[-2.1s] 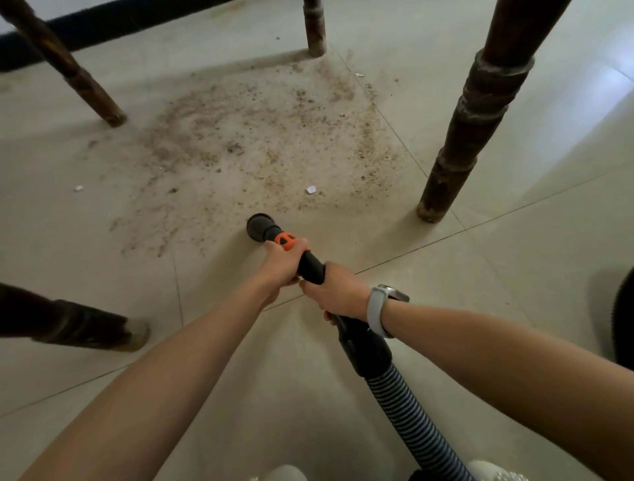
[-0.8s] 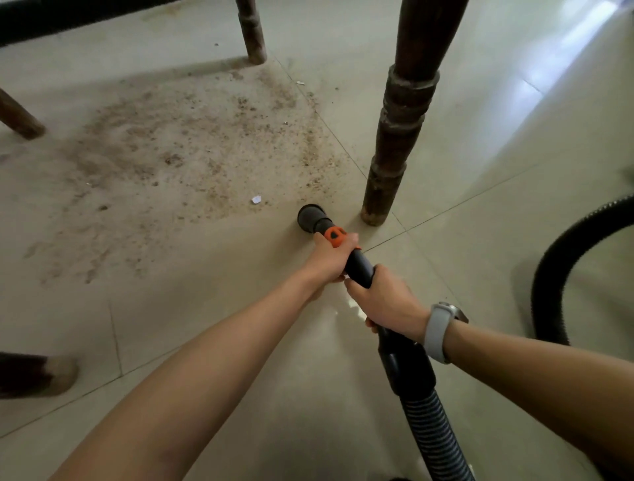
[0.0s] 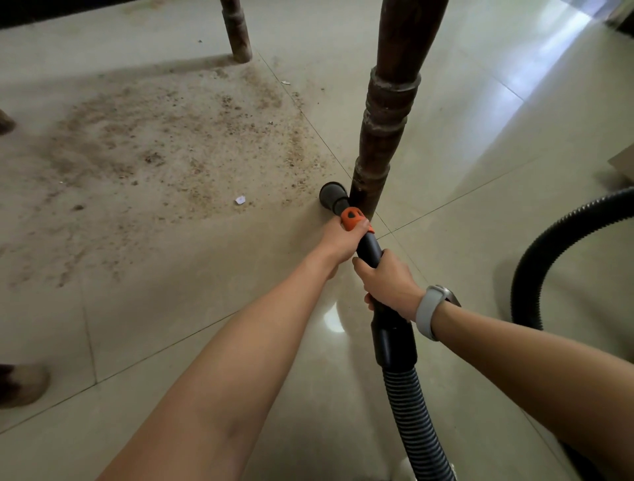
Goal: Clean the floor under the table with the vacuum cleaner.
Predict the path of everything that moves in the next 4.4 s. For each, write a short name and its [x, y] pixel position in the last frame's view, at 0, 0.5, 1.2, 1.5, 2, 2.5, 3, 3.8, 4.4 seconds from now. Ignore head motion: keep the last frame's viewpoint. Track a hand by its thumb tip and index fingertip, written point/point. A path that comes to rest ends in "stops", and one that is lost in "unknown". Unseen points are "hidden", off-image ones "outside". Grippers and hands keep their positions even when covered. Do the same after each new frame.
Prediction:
black vacuum hose with orange-trimmed nozzle: [369, 250] [350, 250] [335, 273] [338, 269] [342, 259] [358, 246] [363, 240] [330, 254] [300, 247]
left hand: [366, 219]/[356, 219] [334, 227]/[332, 234] [315, 220]/[316, 232] [309, 235]/[312, 246] [333, 217]/[335, 228] [355, 216]/[352, 217] [361, 206]/[342, 205] [323, 223]/[315, 223] [291, 217]/[287, 222]
right hand: [355, 259]/[366, 264] [336, 267]/[343, 269] [325, 297]/[337, 289] [324, 290]/[338, 281] [328, 281]/[341, 274] [344, 263]/[361, 260] [343, 258]/[349, 253] [313, 277]/[321, 271] [283, 270]/[289, 266]

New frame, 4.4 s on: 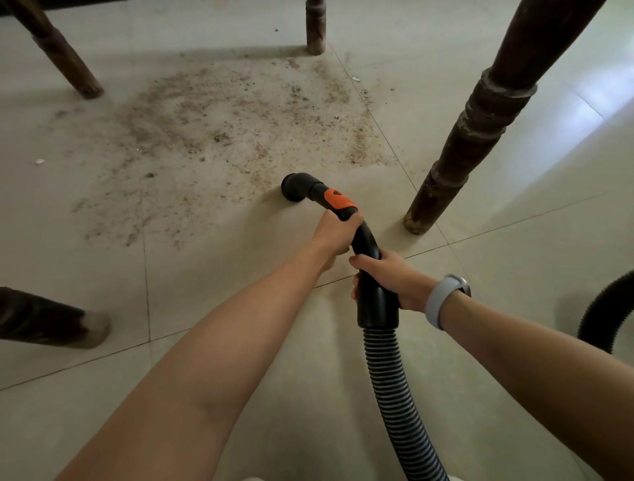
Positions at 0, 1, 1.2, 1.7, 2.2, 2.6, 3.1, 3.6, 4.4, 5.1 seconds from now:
black vacuum hose with orange-trimmed nozzle: [365, 244] [337, 244] [322, 233] [303, 233] [285, 228] [282, 227] [286, 240] [274, 247] [226, 244] [221, 247]
left hand: [360, 213]/[354, 218] [325, 213]/[319, 217] [311, 202]/[302, 207] [291, 202]/[287, 211] [273, 196]/[271, 207] [264, 199]/[264, 207] [265, 212]/[262, 224] [254, 222]/[254, 232] [207, 217]/[204, 228] [195, 222]/[198, 233]
right hand: [346, 265]/[351, 262] [322, 267]/[327, 261] [307, 257]/[309, 252] [289, 257]/[293, 254] [273, 252]/[276, 248] [272, 252]/[276, 242] [275, 269]/[277, 258] [264, 277]/[266, 267] [216, 271]/[218, 267] [215, 273]/[218, 263]

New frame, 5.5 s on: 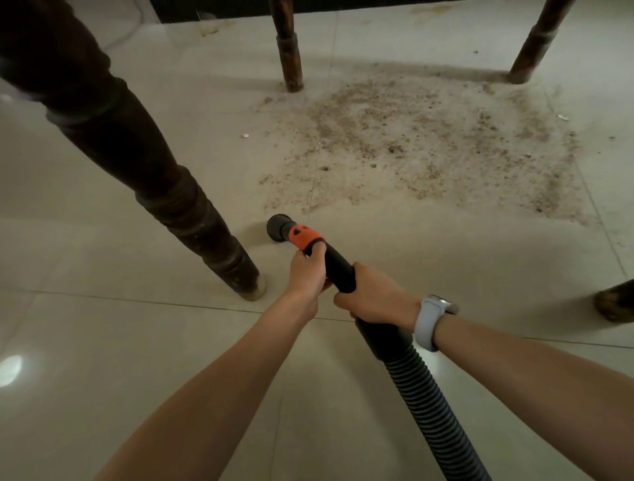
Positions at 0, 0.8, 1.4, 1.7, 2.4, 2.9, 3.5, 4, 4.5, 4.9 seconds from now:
black vacuum hose with orange-trimmed nozzle: [340, 272] [303, 250] [331, 258] [351, 264] [356, 260] [320, 274] [312, 265] [338, 275] [351, 272] [349, 277]
left hand: [320, 245]/[317, 248] [286, 227]/[289, 229] [313, 233]/[316, 235] [332, 237]/[335, 238] [339, 223]/[344, 233] [292, 225]/[297, 234] [285, 212]/[292, 222] [314, 222]/[322, 233] [328, 217]/[335, 229] [325, 219]/[330, 231]
right hand: [334, 298]/[343, 285] [302, 271]/[313, 257] [329, 279]/[341, 265] [349, 286]/[360, 270] [352, 285]/[362, 272] [317, 322]/[332, 294] [310, 302]/[326, 277] [336, 322]/[355, 299] [345, 318]/[364, 295] [346, 322]/[363, 299]

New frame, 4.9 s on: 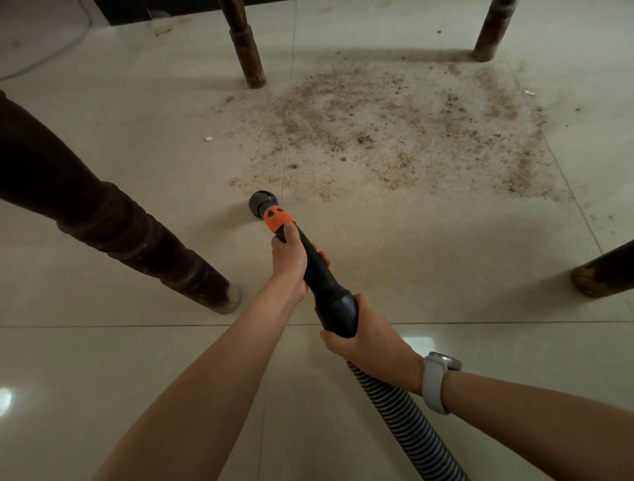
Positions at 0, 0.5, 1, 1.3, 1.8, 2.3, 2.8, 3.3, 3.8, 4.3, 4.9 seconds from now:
black vacuum hose with orange-trimmed nozzle: [321, 281] [340, 286] [340, 282] [372, 281] [365, 295] [371, 282] [439, 271] [488, 273] [569, 302] [586, 303] [608, 297]
left hand: [291, 222]/[299, 233] [314, 225]/[327, 240] [318, 221]/[329, 236] [354, 218]/[361, 235] [351, 238]/[358, 249] [349, 229]/[352, 240] [437, 230]/[430, 242] [489, 230]/[476, 244] [575, 257]/[558, 274] [599, 256]/[579, 274] [625, 253]/[606, 270]
right hand: [319, 330]/[336, 303] [341, 343]/[358, 307] [340, 340]/[359, 310] [364, 340]/[386, 317] [354, 346]/[372, 322] [361, 299]/[373, 300] [422, 288]/[436, 283] [477, 291]/[488, 285] [549, 312]/[564, 319] [565, 310]/[586, 318] [583, 300]/[602, 309]

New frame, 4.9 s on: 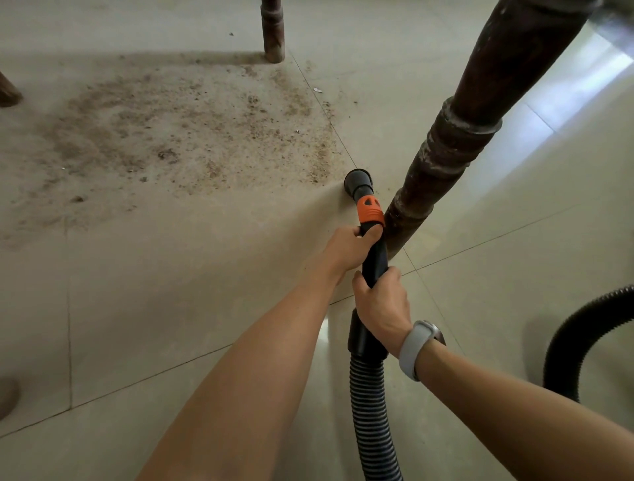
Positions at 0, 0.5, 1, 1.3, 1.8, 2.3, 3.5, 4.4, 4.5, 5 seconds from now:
black vacuum hose with orange-trimmed nozzle: [375, 264] [382, 256] [367, 255] [364, 254] [351, 249] [329, 257] [298, 248] [248, 286] [240, 292] [181, 303]
left hand: [377, 225]/[375, 240] [380, 223]/[373, 227] [365, 225]/[357, 228] [360, 224]/[352, 228] [344, 221]/[339, 224] [315, 215]/[316, 228] [285, 206]/[284, 216] [228, 227]/[229, 230] [217, 231]/[223, 236] [160, 246]/[173, 264]
right hand: [358, 273]/[373, 276] [357, 263]/[365, 263] [339, 265]/[346, 268] [336, 264]/[342, 268] [331, 266]/[343, 260] [311, 279]/[325, 274] [285, 266]/[299, 262] [233, 379]/[256, 348] [228, 379]/[253, 348] [175, 372]/[201, 337]

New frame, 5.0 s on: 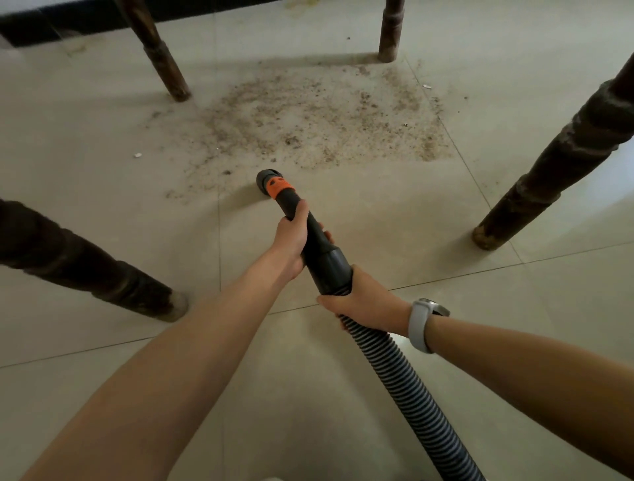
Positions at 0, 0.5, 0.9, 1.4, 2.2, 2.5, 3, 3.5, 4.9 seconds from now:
black vacuum hose with orange-trimmed nozzle: [319, 250] [271, 266] [260, 269] [231, 284] [269, 228] [292, 273] [285, 275] [206, 218] [195, 220]
left hand: [308, 204]/[314, 220] [281, 248]/[269, 235] [283, 277]/[279, 272] [246, 290]/[248, 291] [239, 361]/[196, 322] [238, 362]/[198, 321] [235, 364]/[196, 323] [235, 365]/[202, 313] [235, 364]/[202, 314]
right hand: [315, 299]/[330, 281] [277, 204]/[283, 220] [208, 222]/[222, 234] [193, 255]/[203, 264] [270, 250]/[272, 235] [295, 292]/[293, 275] [292, 287]/[289, 270] [216, 227]/[220, 218] [214, 258]/[215, 222]

